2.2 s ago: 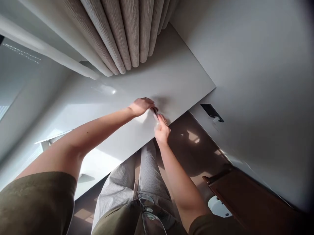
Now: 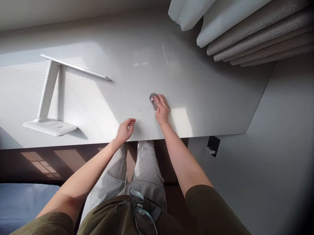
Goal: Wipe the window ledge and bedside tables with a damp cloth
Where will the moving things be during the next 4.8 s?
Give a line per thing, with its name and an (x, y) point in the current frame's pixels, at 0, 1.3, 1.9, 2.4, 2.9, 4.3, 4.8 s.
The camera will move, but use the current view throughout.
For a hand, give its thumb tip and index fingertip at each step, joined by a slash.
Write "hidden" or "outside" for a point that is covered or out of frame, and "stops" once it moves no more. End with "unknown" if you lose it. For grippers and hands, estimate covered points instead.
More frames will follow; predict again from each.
small mauve-gray waffle cloth: (154, 101) (124, 146) (114, 192) outside outside hidden outside
right hand: (160, 102)/(154, 96) (126, 146)/(120, 147) (113, 185)/(117, 178) outside outside unknown

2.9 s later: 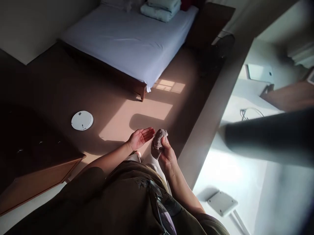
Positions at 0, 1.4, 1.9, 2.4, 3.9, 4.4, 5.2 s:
small mauve-gray waffle cloth: (158, 140) hidden outside outside outside outside outside
left hand: (144, 130)/(152, 128) (32, 51)/(35, 49) outside outside outside outside outside

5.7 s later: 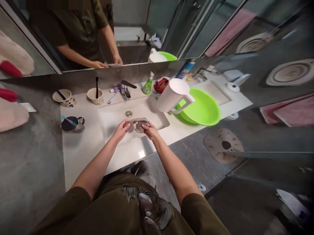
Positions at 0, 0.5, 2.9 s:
small mauve-gray waffle cloth: (140, 125) (131, 130) (132, 130)
left hand: (132, 125)/(130, 125) (130, 132)/(130, 127) unknown
right hand: (141, 126)/(143, 123) (136, 128)/(135, 124) (140, 124)/(140, 125)

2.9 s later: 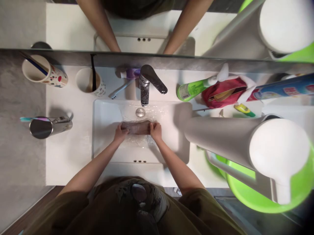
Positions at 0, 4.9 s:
small mauve-gray waffle cloth: (136, 128) (132, 121)
right hand: (150, 125)/(150, 124) (142, 118)/(141, 115)

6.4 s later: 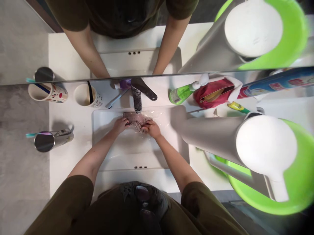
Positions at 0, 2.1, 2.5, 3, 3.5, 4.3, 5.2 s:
small mauve-gray waffle cloth: (137, 121) (139, 136) (140, 147) (134, 145) (132, 134) (138, 134) (87, 213)
right hand: (144, 127)/(143, 125) (141, 142)/(144, 142) (143, 143)/(143, 144) (125, 147)/(128, 146) (130, 139)/(130, 138) (135, 144)/(135, 137) (56, 223)/(72, 209)

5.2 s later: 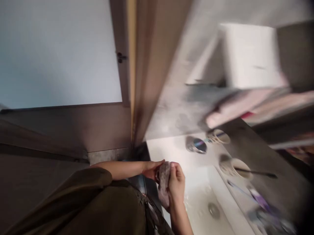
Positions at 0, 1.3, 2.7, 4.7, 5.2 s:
small mauve-gray waffle cloth: (164, 183) (34, 103) outside hidden hidden
left hand: (166, 163)/(169, 174) (9, 103)/(27, 102) outside outside outside
right hand: (170, 166)/(166, 169) (30, 91)/(33, 99) outside unknown

